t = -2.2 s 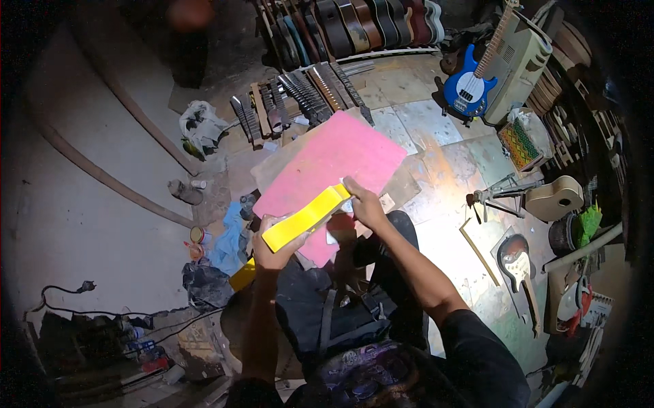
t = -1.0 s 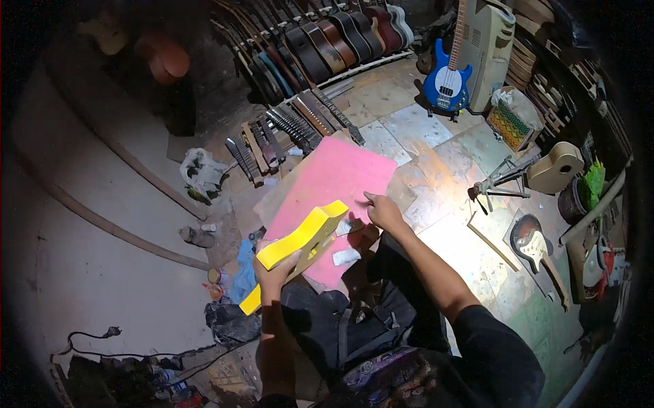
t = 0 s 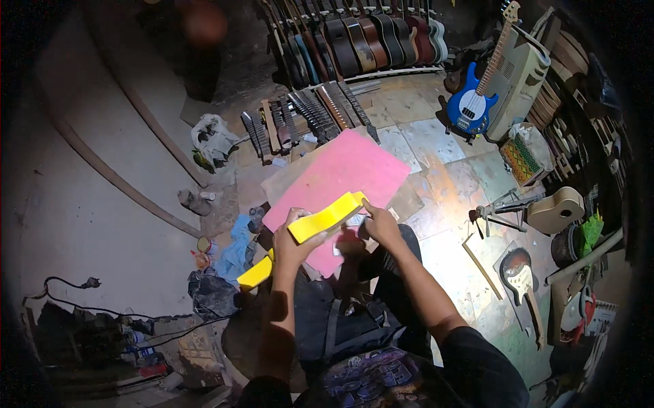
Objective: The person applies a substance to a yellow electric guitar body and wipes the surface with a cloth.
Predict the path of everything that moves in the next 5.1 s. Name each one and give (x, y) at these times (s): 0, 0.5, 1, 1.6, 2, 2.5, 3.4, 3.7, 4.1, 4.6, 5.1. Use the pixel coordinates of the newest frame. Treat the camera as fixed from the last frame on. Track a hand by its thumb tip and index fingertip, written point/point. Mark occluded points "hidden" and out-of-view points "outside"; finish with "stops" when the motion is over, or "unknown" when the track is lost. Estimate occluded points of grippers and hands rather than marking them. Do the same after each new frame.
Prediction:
yellow electric guitar body: (322, 221) (306, 226) (301, 229) (296, 226) (307, 220) (314, 213) (322, 216) (336, 208) (331, 223) (329, 227) (334, 230)
piece of sandpaper: (365, 224) (351, 251) (355, 246) (345, 291) (341, 300) (368, 263) (378, 243) (375, 255) (353, 258) hidden hidden
left hand: (326, 234)/(308, 219) (300, 239)/(297, 219) (293, 240)/(288, 217) (300, 218)/(279, 210) (299, 220)/(290, 213) (325, 234)/(312, 236) (319, 258)/(305, 260) (318, 250)/(306, 251) (304, 266)/(299, 266) (278, 268)/(293, 251) (275, 280)/(289, 241)
right hand: (368, 221)/(362, 201) (353, 250)/(354, 214) (353, 246)/(358, 221) (337, 287)/(347, 258) (334, 300)/(336, 272) (377, 258)/(368, 258) (378, 247)/(376, 248) (378, 257)/(378, 255) (352, 273)/(353, 256) (325, 276)/(307, 261) (323, 275)/(300, 258)

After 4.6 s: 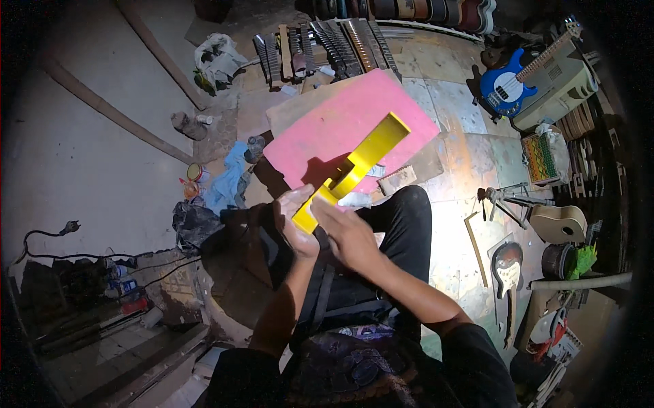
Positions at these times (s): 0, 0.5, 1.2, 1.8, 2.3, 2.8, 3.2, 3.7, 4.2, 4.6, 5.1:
yellow electric guitar body: (350, 175) (357, 181) (355, 180) (366, 162) (397, 116) (405, 116) (407, 116) (401, 125) (397, 114) (397, 114) (389, 113)
left hand: (282, 216)/(302, 196) (278, 232)/(300, 183) (276, 233)/(287, 183) (307, 189)/(290, 160) (379, 123)/(383, 131) (386, 117)/(384, 125) (383, 117)/(381, 125) (376, 120)/(376, 129) (369, 115)/(368, 123) (367, 118)/(366, 127) (357, 118)/(358, 125)
right hand: (335, 231)/(317, 210) (333, 230)/(310, 206) (326, 244)/(305, 221) (357, 214)/(330, 191) (394, 141)/(385, 124) (403, 143)/(395, 116) (411, 137)/(402, 104) (417, 132)/(401, 106) (400, 156)/(382, 130) (393, 157)/(381, 127) (387, 157)/(373, 130)

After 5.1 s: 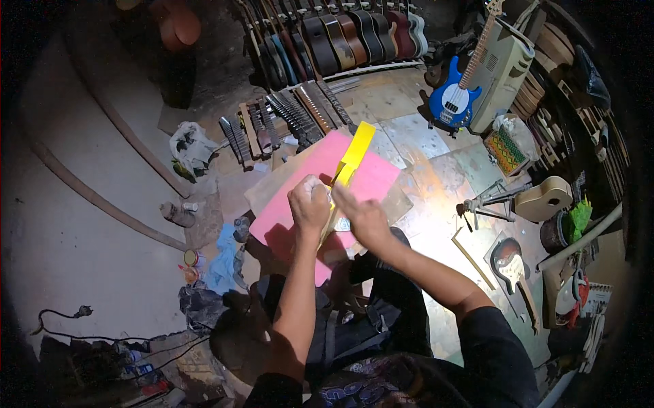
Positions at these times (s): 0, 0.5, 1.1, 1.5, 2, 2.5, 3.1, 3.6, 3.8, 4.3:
yellow electric guitar body: (342, 177) (330, 194) (333, 193) (334, 193) (325, 199) (338, 192) (345, 187) (346, 193) stops
piece of sandpaper: hidden (332, 174) (350, 153) (355, 155) (340, 159) (335, 208) (334, 208) (334, 207) (333, 211) (326, 203)
left hand: (317, 189)/(320, 195) (310, 195)/(316, 200) (305, 201)/(312, 208) (305, 203)/(312, 209) (292, 210)/(299, 216) (310, 208)/(315, 214) (317, 201)/(322, 207) (317, 203)/(322, 208) (309, 203)/(314, 206) (309, 204)/(314, 206)
right hand: (352, 215)/(334, 196) (344, 192)/(330, 165) (369, 167)/(345, 149) (377, 174)/(354, 152) (364, 173)/(342, 155) (349, 228)/(324, 214) (347, 225)/(325, 205) (342, 225)/(324, 208) (343, 232)/(328, 216) (334, 228)/(320, 210)

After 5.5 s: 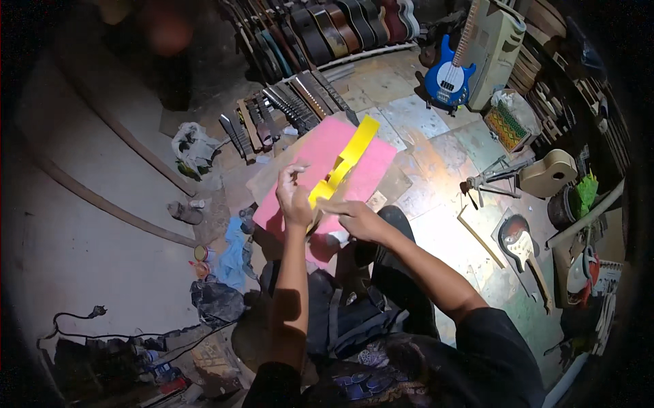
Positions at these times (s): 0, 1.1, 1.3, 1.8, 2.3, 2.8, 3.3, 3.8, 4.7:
yellow electric guitar body: (334, 178) (296, 192) (304, 199) stops
piece of sandpaper: hidden (381, 191) (367, 200) (352, 249) (305, 291) (334, 276) (324, 264) (333, 255) (342, 274)
wooden sanding block: (375, 202) (375, 202) (375, 202) (375, 202) (375, 202) (370, 206) (371, 198) (346, 260) (344, 277)
left hand: (303, 184)/(302, 169) (266, 192)/(276, 196) (280, 210)/(279, 212) (346, 244)/(348, 242) (292, 295)/(289, 289) (322, 277)/(326, 271) (314, 271)/(314, 263) (324, 257)/(320, 248) (326, 256)/(321, 259)
right hand: (343, 214)/(317, 199) (384, 198)/(385, 194) (379, 202)/(378, 198) (359, 242)/(356, 236) (390, 249)/(394, 254) (358, 210)/(367, 197) (368, 211)/(382, 193) (338, 272)/(337, 242) (337, 253)/(330, 254)

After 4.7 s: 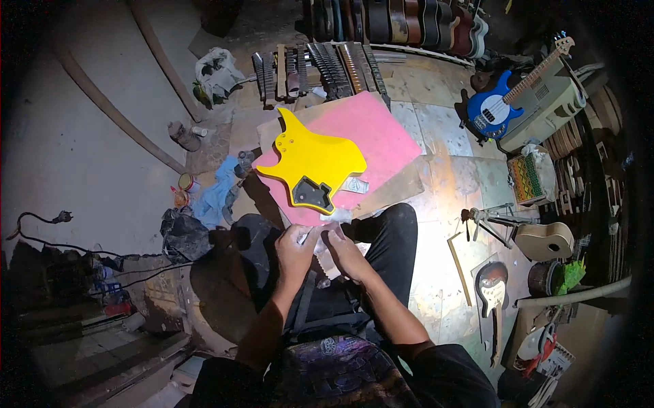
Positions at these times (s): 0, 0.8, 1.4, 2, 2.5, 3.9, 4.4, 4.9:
piece of sandpaper: (326, 255) (342, 219) (356, 172) (352, 167) (333, 197) hidden (352, 175) (353, 170)
wooden sanding block: (328, 259) (336, 210) (350, 167) (347, 159) (328, 186) (337, 139) (344, 166) (349, 142)
left hand: (318, 230)/(311, 232) (319, 225)/(319, 194) (291, 196)/(280, 172) (317, 157)/(292, 138) (312, 157)/(288, 138) (307, 157)/(283, 141) stops
right hand: (329, 231)/(320, 229) (341, 227)/(344, 219) (353, 178)/(358, 164) (347, 163)/(352, 170) (335, 192)/(339, 192) (335, 154)/(345, 154) (349, 167)/(357, 155) (351, 152)/(357, 140)

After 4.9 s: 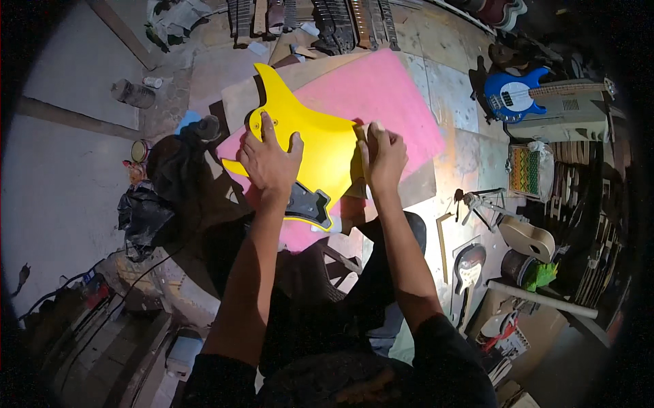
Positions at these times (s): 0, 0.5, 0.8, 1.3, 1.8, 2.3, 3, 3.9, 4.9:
yellow electric guitar body: (307, 147) (305, 147) (307, 148) (307, 146) (310, 150) (309, 150) (307, 145) (303, 147) (325, 150)
piece of sandpaper: (361, 170) (364, 165) (365, 168) hidden hidden hidden hidden (416, 176) (329, 221)
wooden sanding block: (364, 135) (362, 162) (362, 166) (369, 145) (337, 184) (355, 164) (314, 181) (416, 174) (327, 218)
left hand: (294, 137)/(264, 114) (290, 138)/(261, 117) (289, 138)/(260, 117) (292, 139)/(262, 118) (291, 137)/(262, 117) (289, 137)/(261, 115) (282, 137)/(261, 118) (368, 162)/(357, 136) (288, 131)/(282, 117)
right hand: (361, 141)/(372, 126) (356, 164)/(369, 146) (359, 164)/(368, 150) (365, 155)/(373, 141) (348, 180)/(353, 184) (362, 160)/(362, 167) (318, 177)/(332, 166) (411, 179)/(424, 170) (330, 230)/(337, 208)

